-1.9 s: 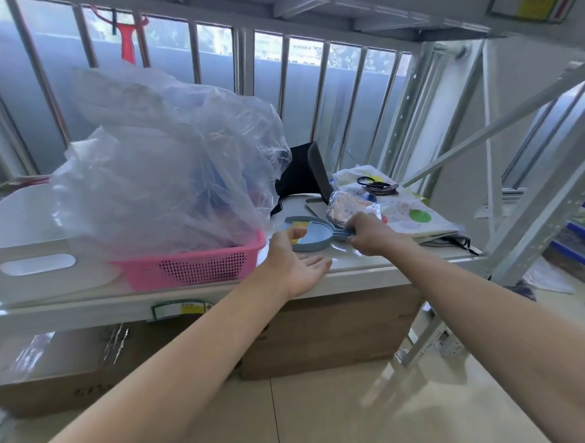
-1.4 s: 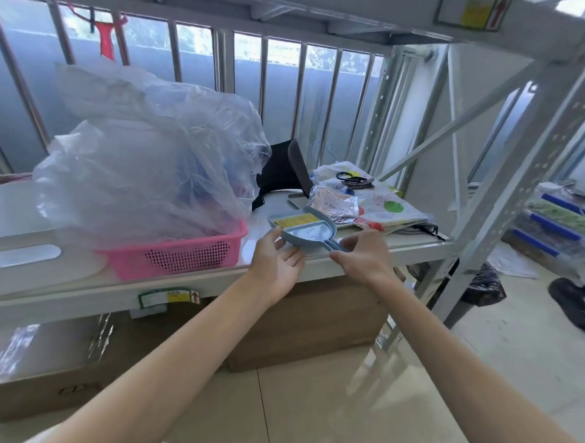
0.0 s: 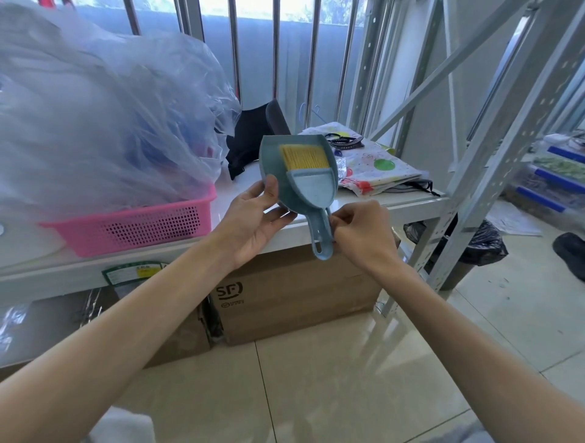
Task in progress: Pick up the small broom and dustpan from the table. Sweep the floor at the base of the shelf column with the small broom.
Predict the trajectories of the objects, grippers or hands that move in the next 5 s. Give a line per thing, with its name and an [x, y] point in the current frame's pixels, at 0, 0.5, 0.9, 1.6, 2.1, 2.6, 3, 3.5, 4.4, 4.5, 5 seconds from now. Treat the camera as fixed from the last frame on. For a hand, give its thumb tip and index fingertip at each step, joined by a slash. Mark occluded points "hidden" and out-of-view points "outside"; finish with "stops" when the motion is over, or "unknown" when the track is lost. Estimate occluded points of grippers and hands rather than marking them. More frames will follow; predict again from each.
small blue broom with yellow bristles: [312, 183] [357, 165] [349, 170] [345, 179] [334, 186] [337, 191] [322, 233] [222, 301] outside outside outside
small blue dustpan: [292, 178] [266, 198] [258, 195] [261, 199] [261, 199] [261, 199] [261, 199] [261, 199] [261, 199] [261, 199] hidden
left hand: [275, 180]/[288, 180] [264, 196]/[269, 194] [270, 208]/[262, 201] [290, 207]/[291, 220] [284, 210]/[286, 191] [273, 204]/[285, 199] [281, 228]/[292, 210] [158, 292]/[175, 270] outside outside outside
right hand: [335, 222]/[337, 234] [374, 197]/[368, 194] [364, 197]/[361, 195] [343, 204]/[348, 203] [346, 216]/[343, 210] [358, 216]/[350, 210] [336, 254]/[333, 257] [255, 315]/[253, 323] outside/[13, 395] outside/[0, 403] outside

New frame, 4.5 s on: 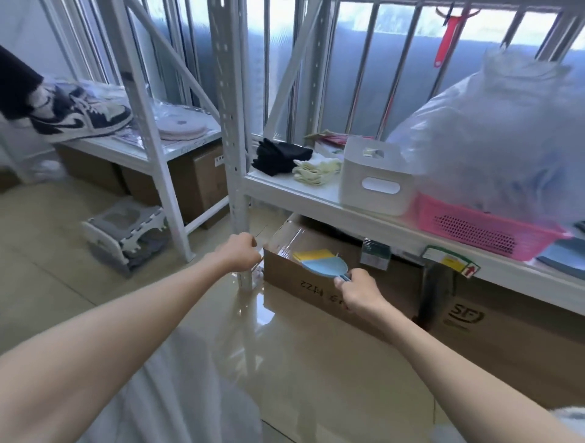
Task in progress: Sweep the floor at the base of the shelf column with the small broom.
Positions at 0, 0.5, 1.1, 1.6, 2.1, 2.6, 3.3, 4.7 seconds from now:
small blue broom with yellow bristles: [324, 265] [297, 264] [265, 283] [257, 272] [258, 261] [263, 258] [263, 286] [264, 280]
left hand: [256, 256]/[254, 246] [230, 254]/[225, 249] [247, 243]/[220, 236] [255, 220]/[243, 219] [252, 219]/[240, 220] [249, 223]/[239, 221] [250, 222]/[238, 219] [250, 223]/[234, 217]
right hand: [337, 277]/[340, 287] [308, 273]/[309, 287] [274, 286]/[278, 291] [264, 276]/[265, 284] [256, 283]/[259, 278] [254, 275]/[260, 276] [263, 303]/[262, 304] [267, 294]/[267, 296]

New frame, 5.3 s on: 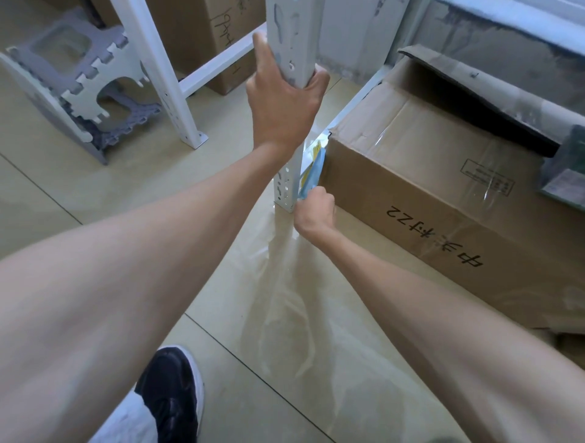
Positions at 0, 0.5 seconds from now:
small blue broom with yellow bristles: [314, 172] [324, 204]
right hand: [310, 203]/[308, 202] [323, 234]/[324, 237]

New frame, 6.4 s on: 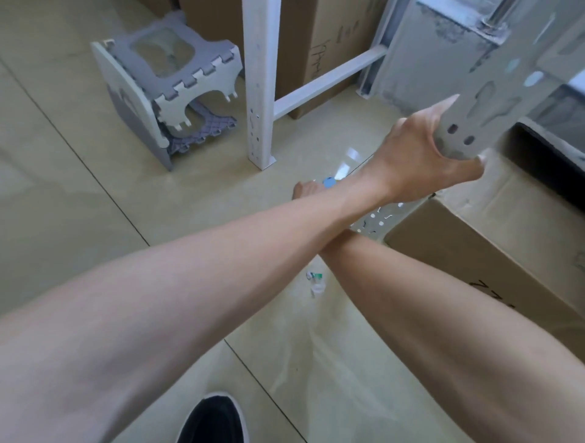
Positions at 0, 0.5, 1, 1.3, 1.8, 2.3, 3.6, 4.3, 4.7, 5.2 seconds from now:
small blue broom with yellow bristles: hidden hidden [347, 317] [344, 329] [339, 351] [447, 344] [371, 300] [370, 302] [422, 328] [408, 282]
left hand: [471, 159]/[450, 142] [482, 154]/[467, 134] [475, 161]/[453, 130] [475, 155]/[437, 134] [472, 157]/[446, 132] [471, 157]/[447, 129] [473, 161]/[458, 130] [462, 160]/[434, 139] [469, 157]/[445, 126] [460, 159]/[432, 137]

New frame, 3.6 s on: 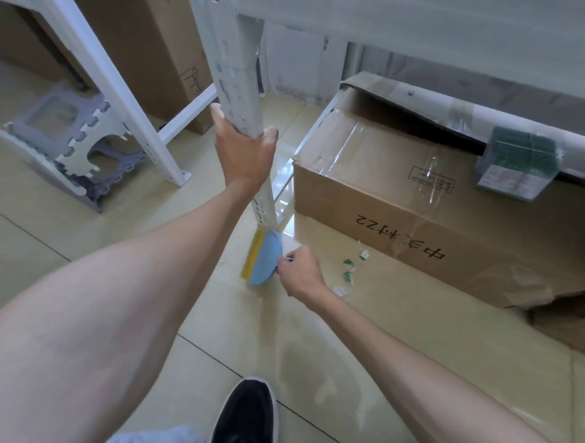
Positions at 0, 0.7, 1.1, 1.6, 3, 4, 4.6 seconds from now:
small blue broom with yellow bristles: [265, 257] [277, 261] [319, 266] [304, 235] [360, 261] [336, 274] [329, 274]
right hand: [284, 262]/[286, 272] [296, 266]/[297, 268] [339, 272]/[337, 279] [322, 247]/[320, 244] [375, 264]/[380, 277] [359, 261]/[363, 264] [349, 274]/[353, 271]

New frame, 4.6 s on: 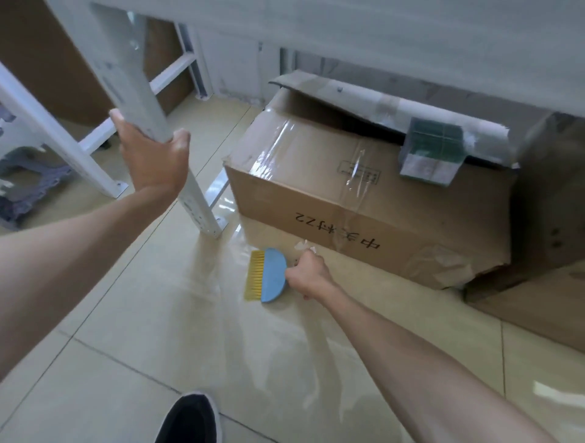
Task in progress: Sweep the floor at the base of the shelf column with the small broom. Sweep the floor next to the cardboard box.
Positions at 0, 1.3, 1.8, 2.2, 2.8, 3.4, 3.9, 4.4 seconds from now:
small blue broom with yellow bristles: [270, 275] [301, 260] [352, 279] [345, 286] [350, 281] [325, 274] [326, 263] [302, 284]
left hand: [180, 127]/[142, 114] [403, 236]/[425, 190] [403, 236]/[424, 191] [403, 236]/[422, 191] [404, 234]/[423, 190] [407, 231]/[426, 189] [407, 224]/[426, 187] [416, 228]/[428, 191]
right hand: [289, 272]/[295, 270] [318, 262]/[321, 263] [372, 285]/[375, 291] [365, 293]/[360, 307] [355, 292]/[350, 302] [332, 283]/[330, 287] [338, 273]/[336, 278] [323, 288]/[321, 296]

